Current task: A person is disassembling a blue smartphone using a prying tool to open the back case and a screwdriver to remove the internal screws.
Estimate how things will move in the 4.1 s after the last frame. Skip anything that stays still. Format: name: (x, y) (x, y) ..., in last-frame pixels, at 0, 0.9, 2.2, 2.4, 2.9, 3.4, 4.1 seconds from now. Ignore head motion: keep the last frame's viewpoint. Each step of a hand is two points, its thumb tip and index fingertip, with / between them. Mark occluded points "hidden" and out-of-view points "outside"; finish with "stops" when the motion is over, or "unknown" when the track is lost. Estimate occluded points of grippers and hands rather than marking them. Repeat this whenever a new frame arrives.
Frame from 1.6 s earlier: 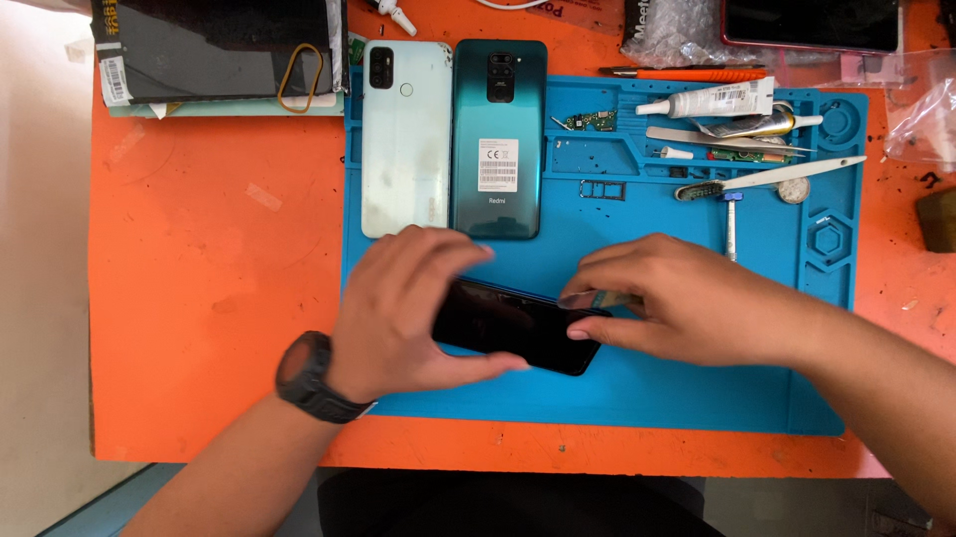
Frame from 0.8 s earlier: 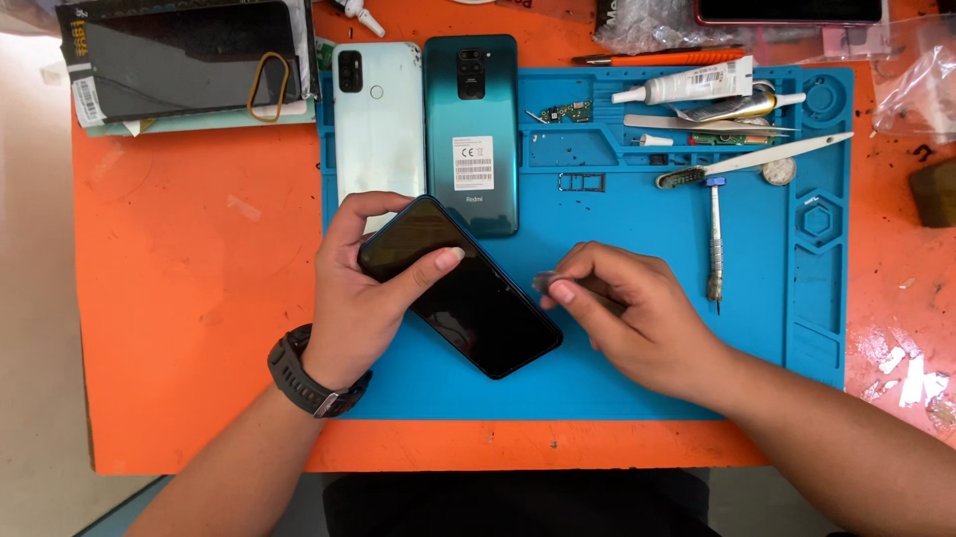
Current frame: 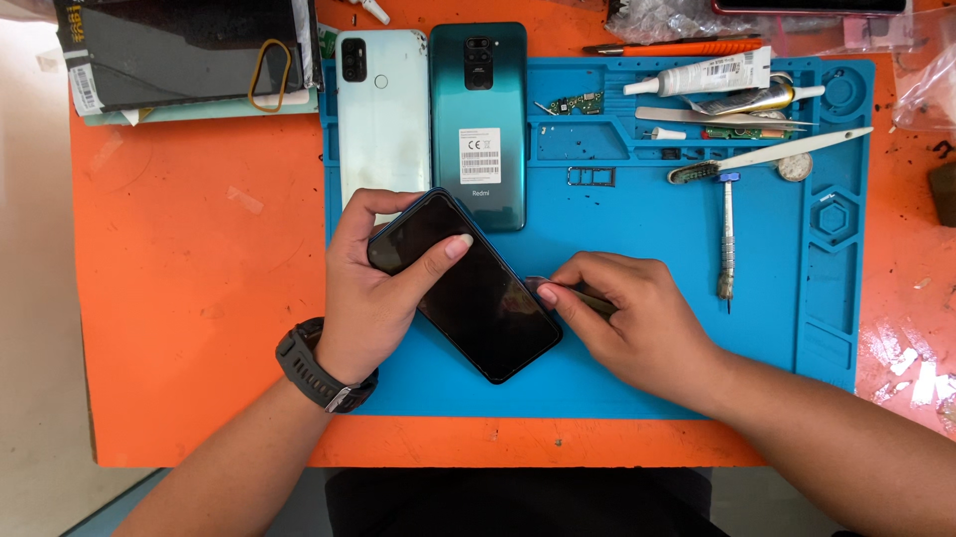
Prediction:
blue smartphone: (465, 286) (466, 290) (468, 300) (469, 301) (475, 315) (477, 316) (487, 295)
flat metal prying tool: (583, 298) (569, 295) (541, 261) (539, 260) (534, 241) (547, 228) (599, 243)
left hand: (456, 247)/(424, 205) (459, 248)/(429, 212) (467, 251)/(441, 221) (470, 254)/(443, 223) (482, 271)/(456, 237) (506, 268)/(459, 202) (539, 306)/(486, 187)
right hand: (544, 295)/(544, 300) (529, 285)/(530, 294) (503, 252)/(510, 265) (502, 252)/(511, 262) (496, 231)/(506, 249) (517, 223)/(532, 251) (555, 229)/(546, 249)

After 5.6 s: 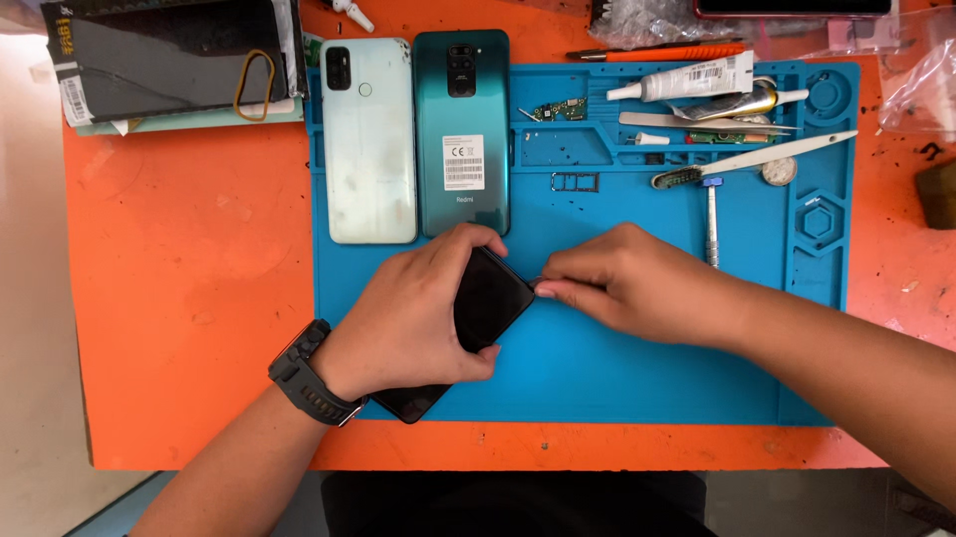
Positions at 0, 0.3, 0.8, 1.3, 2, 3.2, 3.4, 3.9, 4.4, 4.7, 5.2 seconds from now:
flat metal prying tool: (575, 286) (572, 292) (572, 300) (568, 297) hidden (596, 281) (594, 283) (576, 286) (567, 275) stops
left hand: (495, 357)/(502, 252) (492, 360)/(504, 258) (489, 366)/(511, 255) (484, 365)/(514, 251) (485, 370)/(508, 242) (499, 350)/(499, 235) (498, 352)/(497, 243) (492, 361)/(494, 255) (489, 363)/(489, 263) (492, 368)/(494, 272) (486, 375)/(495, 274)
right hand: (542, 302)/(537, 304) (540, 308)/(540, 310) (537, 315)/(537, 319) (528, 306)/(544, 331) (510, 304)/(511, 300) (563, 278)/(560, 272) (557, 281)/(558, 275) (541, 285)/(540, 289) (530, 279)/(537, 286) (530, 280)/(543, 290) (531, 289)/(549, 302)

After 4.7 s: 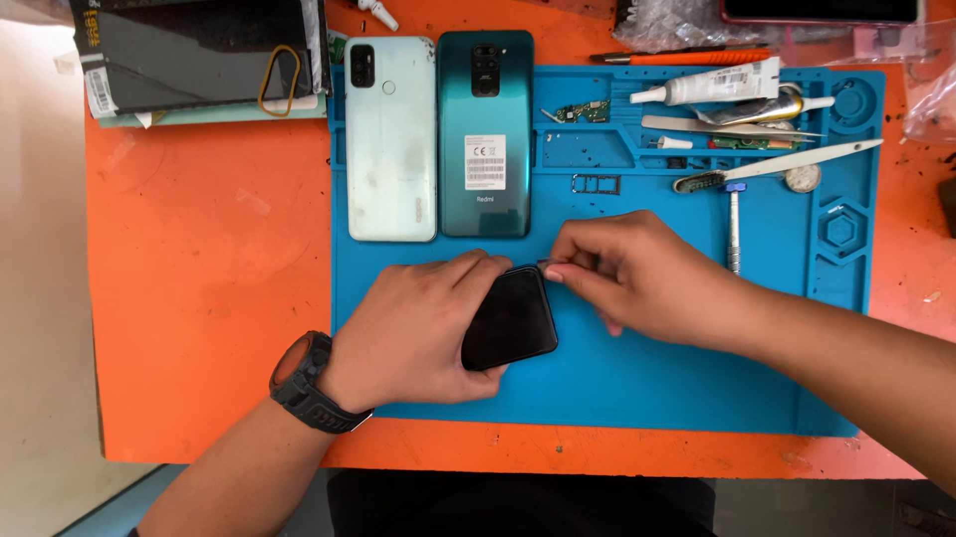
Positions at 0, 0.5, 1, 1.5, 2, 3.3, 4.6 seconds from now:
blue smartphone: (466, 327) (466, 331) (469, 339) (487, 327) (516, 312) (537, 267) (505, 343)
flat metal prying tool: (583, 270) (585, 268) (644, 284) (611, 285) (622, 289) stops
left hand: (508, 367)/(512, 270) (501, 374)/(513, 273) (502, 377)/(520, 281) (538, 381)/(518, 253) (503, 355)/(529, 194) (529, 317)/(515, 211) (511, 403)/(527, 270)
right hand: (549, 279)/(561, 289) (550, 288)/(567, 301) (604, 305)/(578, 278) (582, 390)/(601, 227) (527, 399)/(546, 255) (538, 355)/(586, 224) (550, 399)/(536, 283)

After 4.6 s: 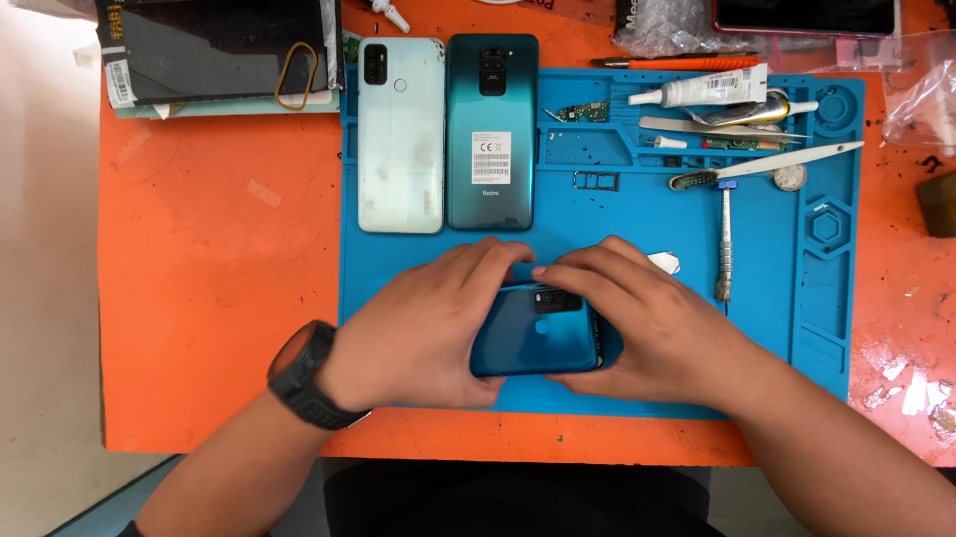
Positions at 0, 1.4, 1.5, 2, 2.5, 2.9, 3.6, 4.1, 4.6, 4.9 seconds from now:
blue smartphone: (508, 331) (488, 332) (490, 335) (490, 316) stops
silver screwdriver with blue cap: (726, 245) (726, 245) (726, 245) (726, 245) (733, 243) (642, 357) (584, 342) (574, 349) (545, 382) (533, 379)
left hand: (513, 389)/(529, 260) (487, 376)/(501, 321) (491, 380)/(503, 321) (456, 356)/(500, 291) (464, 354)/(491, 293) stops
right hand: (550, 386)/(538, 272) (563, 452)/(568, 328) (562, 423)/(564, 315) (634, 280)/(672, 220) (737, 250)/(789, 147) (645, 369)/(709, 342) (581, 352)/(612, 325) (580, 353)/(610, 327) (549, 378)/(560, 391) (515, 394)/(531, 385)

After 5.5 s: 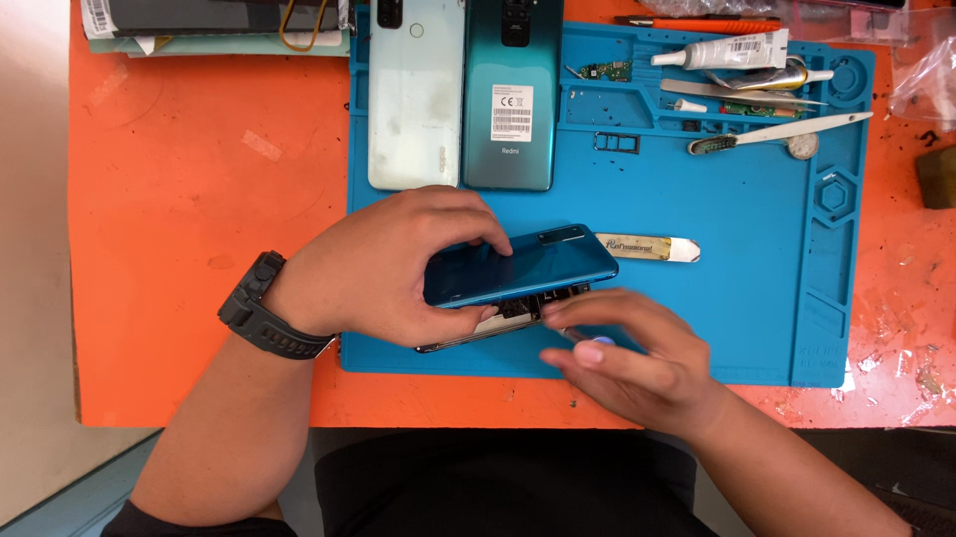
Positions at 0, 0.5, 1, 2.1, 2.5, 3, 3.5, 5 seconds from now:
silver screwdriver with blue cap: (578, 337) (572, 344) (575, 340) (582, 333) (582, 333) (706, 321) (703, 319) (693, 316)
right hand: (543, 364)/(579, 344) (574, 360)/(570, 364) (589, 348)/(580, 355) (566, 364)/(598, 346) (561, 352)/(601, 347) (701, 337)/(769, 308) (718, 342)/(678, 315) (690, 332)/(673, 305)

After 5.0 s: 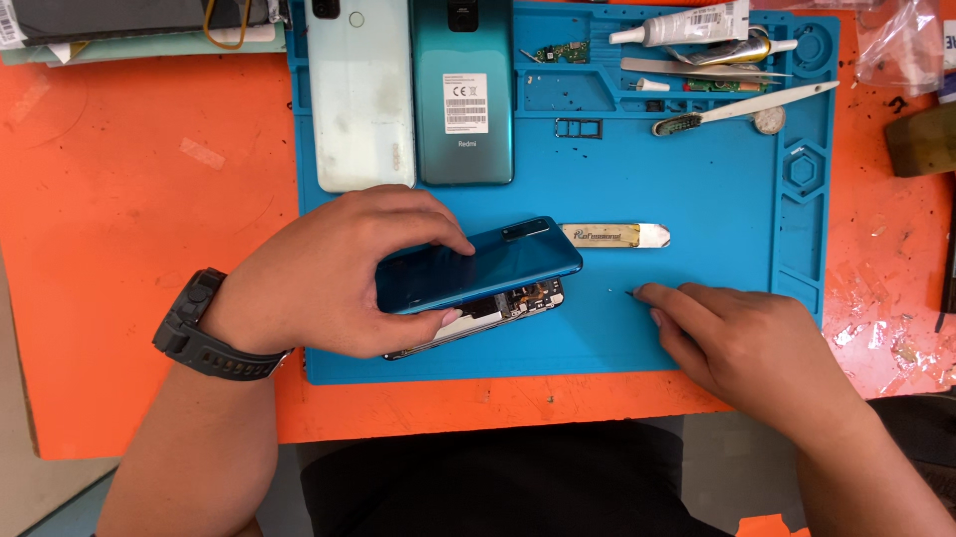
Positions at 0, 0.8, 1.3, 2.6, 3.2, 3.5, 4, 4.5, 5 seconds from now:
silver screwdriver with blue cap: (665, 303) (634, 336) (598, 341) (644, 294) stops
metal tweezers: (702, 70) (702, 70) (702, 70) (705, 73) (764, 94) (777, 248) (640, 358) (600, 353) (574, 333)
right hand: (664, 318)/(647, 292) (634, 350)/(634, 331) (591, 355)/(584, 334) (736, 92)/(743, 73) (789, 131)/(811, 115) (723, 256)/(796, 213) (606, 328)/(580, 317) (613, 367)/(583, 307) (584, 340)/(565, 322)

